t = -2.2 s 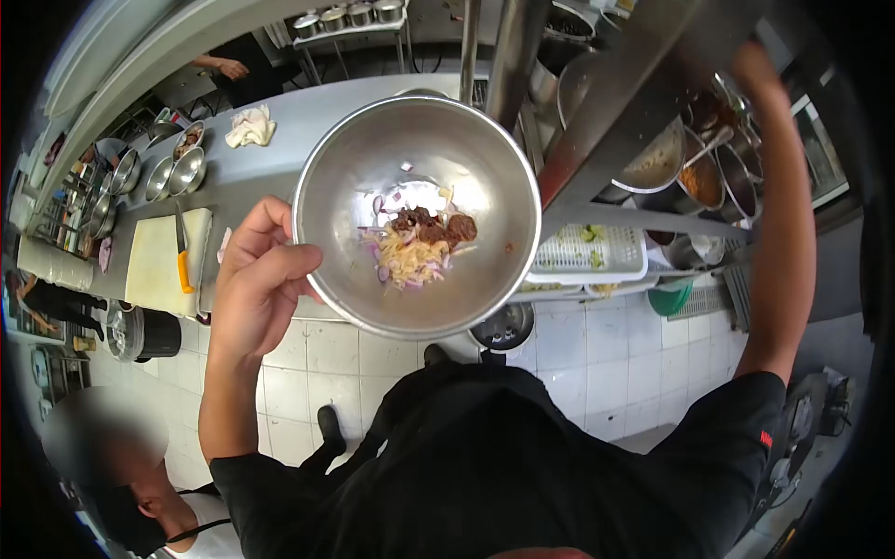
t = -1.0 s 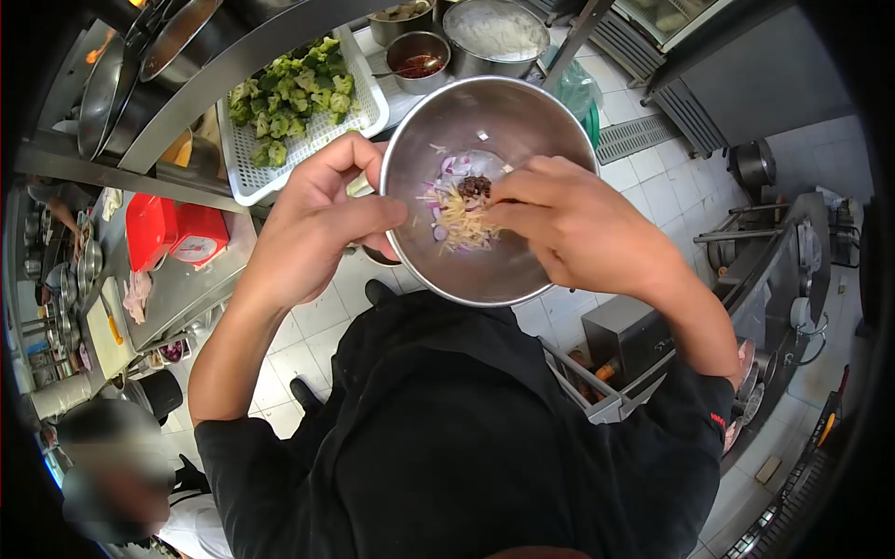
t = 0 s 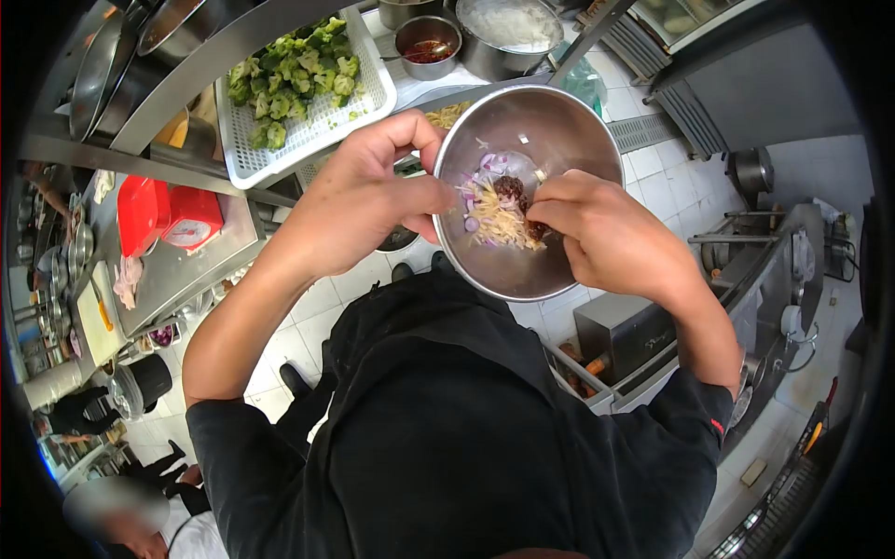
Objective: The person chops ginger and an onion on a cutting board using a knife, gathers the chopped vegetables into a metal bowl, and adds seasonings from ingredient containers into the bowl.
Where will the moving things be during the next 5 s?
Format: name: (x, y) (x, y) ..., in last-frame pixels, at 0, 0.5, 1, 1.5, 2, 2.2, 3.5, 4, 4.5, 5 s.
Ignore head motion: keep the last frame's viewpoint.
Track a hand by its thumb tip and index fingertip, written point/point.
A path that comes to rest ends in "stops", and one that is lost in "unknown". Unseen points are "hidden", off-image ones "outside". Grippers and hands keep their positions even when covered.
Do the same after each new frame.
steel bowl with chopped onion and ginger: (529, 191) (569, 154) (682, 106) (678, 91) (595, 73) (604, 73) (603, 94) (714, 147) (773, 190) (801, 216)
lump of brown paste: (536, 226) (568, 203) (674, 155) hidden hidden hidden hidden hidden hidden hidden
left hand: (457, 189)/(444, 171) (503, 146)/(490, 131) (647, 96)/(639, 85) (648, 90)/(645, 78) (573, 96)/(564, 91) (582, 96)/(572, 88) (578, 103)/(570, 92) (696, 139)/(695, 126) (768, 176)/(769, 166) (800, 199)/(802, 195)
right hand: (577, 232)/(548, 216) (608, 211)/(574, 191) (679, 158)/(664, 143) (681, 137)/(680, 137) (622, 42)/(618, 39) (647, 51)/(643, 45) (647, 111)/(648, 105) (738, 227)/(730, 238) (773, 310)/(770, 316) (771, 342)/(767, 357)

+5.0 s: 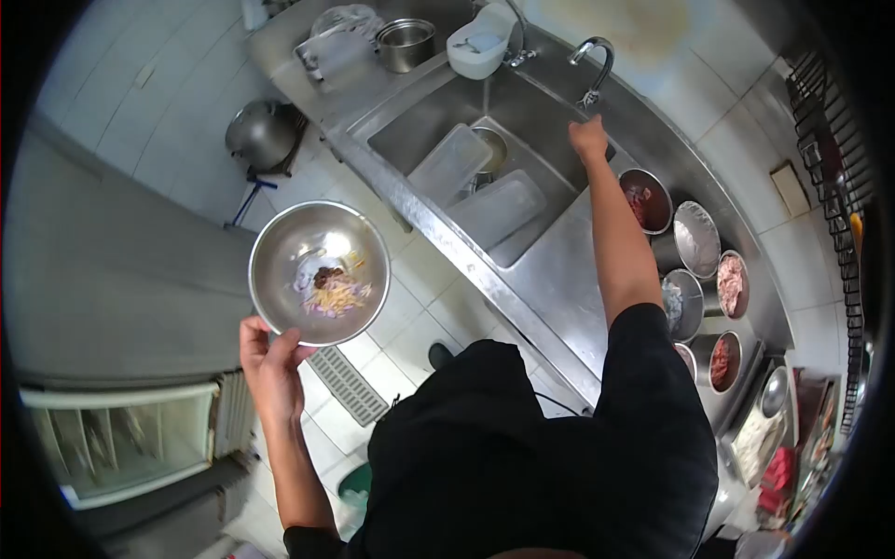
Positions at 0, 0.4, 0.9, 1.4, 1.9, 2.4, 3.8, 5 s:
steel bowl with chopped onion and ginger: (319, 273) (351, 156) (373, 128) (387, 121) (409, 120) (364, 112) hidden outside
left hand: (292, 333)/(274, 326) (316, 194)/(303, 186) (343, 152)/(333, 145) (352, 134)/(345, 127) (366, 127)/(361, 117) (325, 128)/(318, 122) unknown
right hand: (571, 123)/(595, 120) (531, 129)/(533, 123) (520, 148)/(522, 152) (446, 135)/(437, 112) (447, 176)/(441, 153) (512, 142)/(512, 145) unknown

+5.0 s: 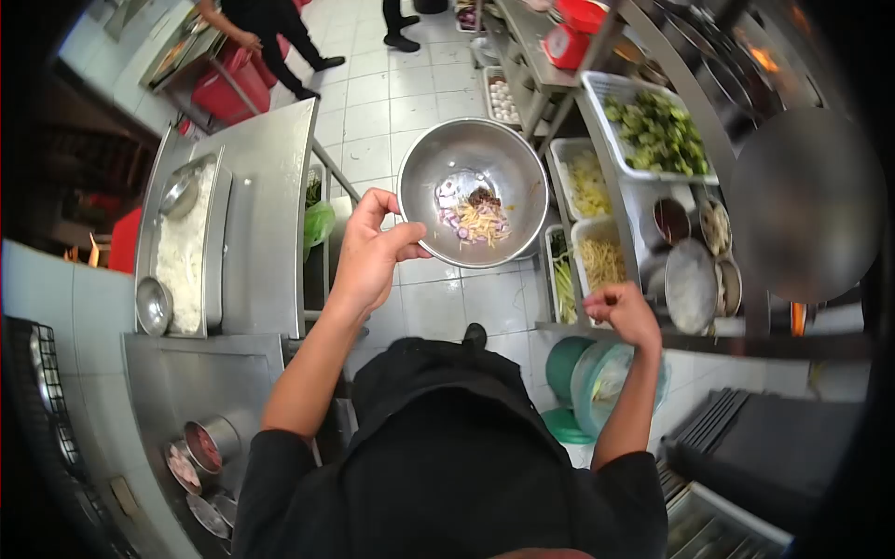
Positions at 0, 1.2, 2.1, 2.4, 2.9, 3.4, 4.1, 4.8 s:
steel bowl with chopped onion and ginger: (473, 193) outside outside outside outside outside outside outside
left hand: (422, 226)/(404, 213) outside outside outside outside outside outside outside
right hand: (589, 317)/(588, 311) (712, 26)/(717, 34) (710, 29)/(717, 34) (706, 21)/(712, 25) (702, 7)/(709, 17) (719, 13)/(718, 26) outside (726, 17)/(733, 22)

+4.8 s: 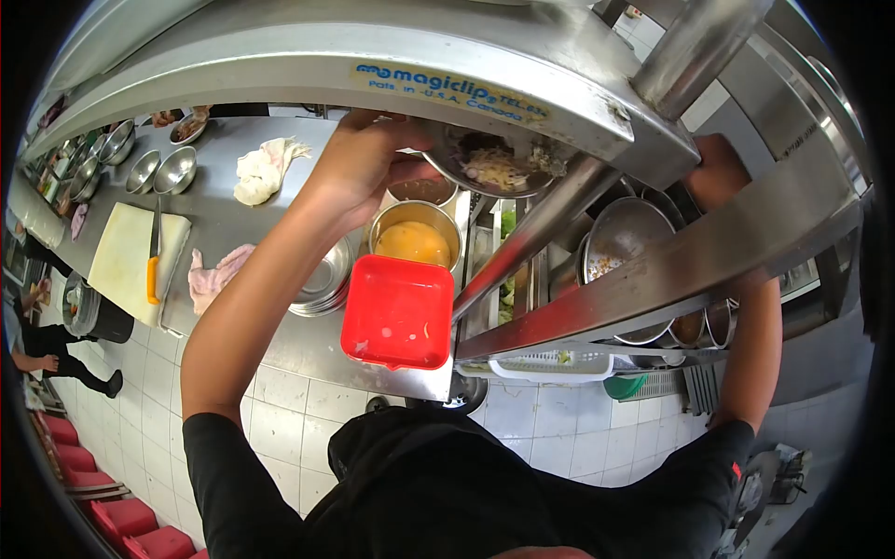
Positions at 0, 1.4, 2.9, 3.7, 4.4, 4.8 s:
steel bowl with chopped onion and ginger: (492, 158) (475, 149) (262, 253) (218, 237) (222, 151) (222, 151)
left hand: (427, 131)/(431, 111) (421, 125)/(430, 105) (208, 316)/(193, 309) (136, 352)/(148, 351) (108, 231)/(112, 237) (133, 184)/(134, 188)
right hand: (674, 164)/(668, 147) (657, 176)/(648, 166) (679, 433)/(679, 410) (224, 263)/(225, 263) (203, 226)/(206, 226) (167, 256)/(173, 257)

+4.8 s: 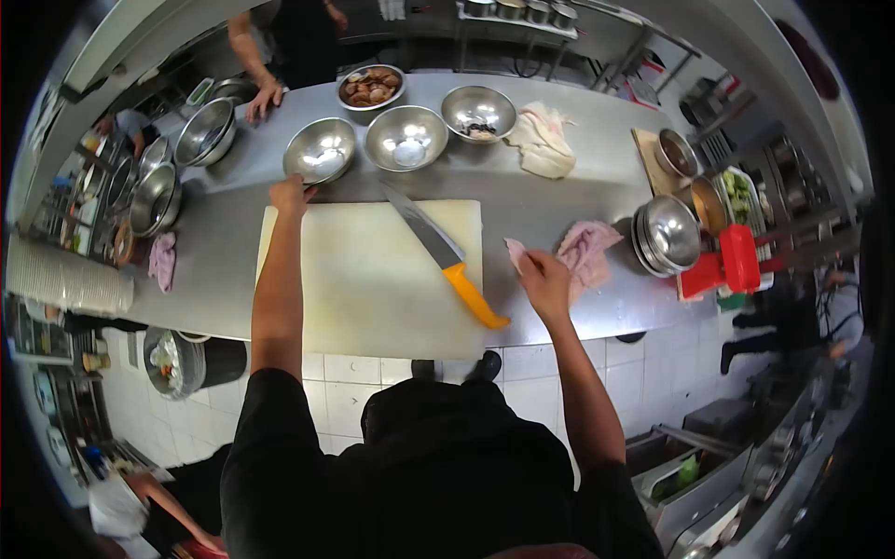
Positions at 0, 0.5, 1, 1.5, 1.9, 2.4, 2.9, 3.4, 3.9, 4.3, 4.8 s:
empty steel bowl: (320, 151) (282, 182) (596, 208) (659, 211) (675, 231) stops
empty steel bowl: (407, 138) (406, 141) (618, 316) (689, 469) (739, 419) (715, 384) (579, 448) (419, 510) (395, 470) (377, 439) (363, 427)
left hand: (301, 171)/(301, 177) (248, 215)/(239, 218) (536, 221)/(526, 201) (637, 204)/(632, 204) (687, 354)/(681, 349) (699, 382)/(689, 378) (562, 471)/(554, 474) (427, 524)/(421, 528) (407, 496)/(401, 501) (382, 472)/(375, 475) (357, 460)/(349, 460)
right hand: (520, 256)/(521, 254) (421, 152)/(432, 158) (633, 344)/(638, 334) (675, 489)/(677, 489) (731, 443)/(731, 440) (722, 384)/(720, 380) (607, 405)/(600, 401) (483, 338)/(488, 323) (472, 275)/(481, 269) (488, 285)/(487, 285) (485, 292)/(481, 290)

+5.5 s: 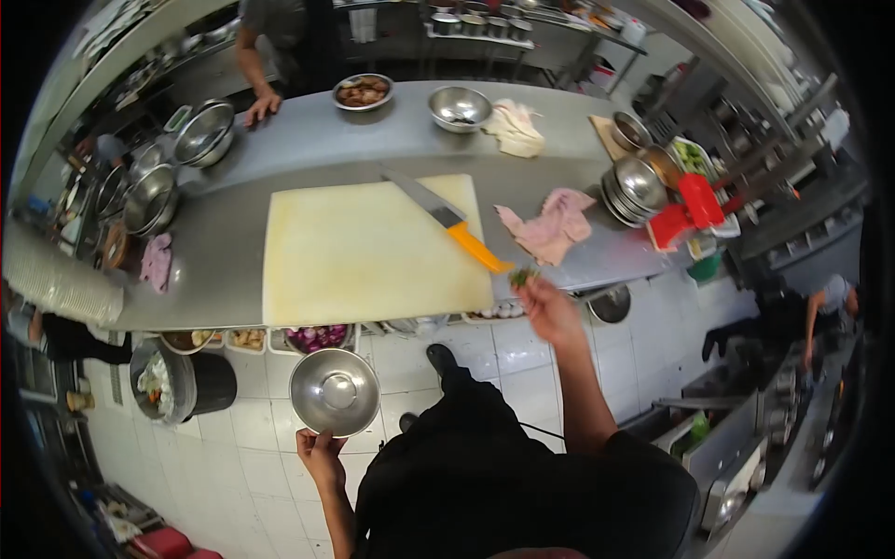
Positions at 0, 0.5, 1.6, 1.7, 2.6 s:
empty steel bowl: (334, 393) (315, 395) (631, 362) (659, 366) (760, 334)
handful of green vegetable pieces: (523, 278) hidden (502, 133) (502, 133) hidden
left hand: (326, 431)/(317, 434) (329, 439)/(321, 445) (598, 382)/(593, 368) (632, 382)/(630, 369) (753, 328)/(753, 320)
right hand: (531, 280)/(522, 274) (468, 85)/(467, 77) (710, 358)/(710, 353) (721, 384)/(722, 379) (777, 390)/(777, 390)

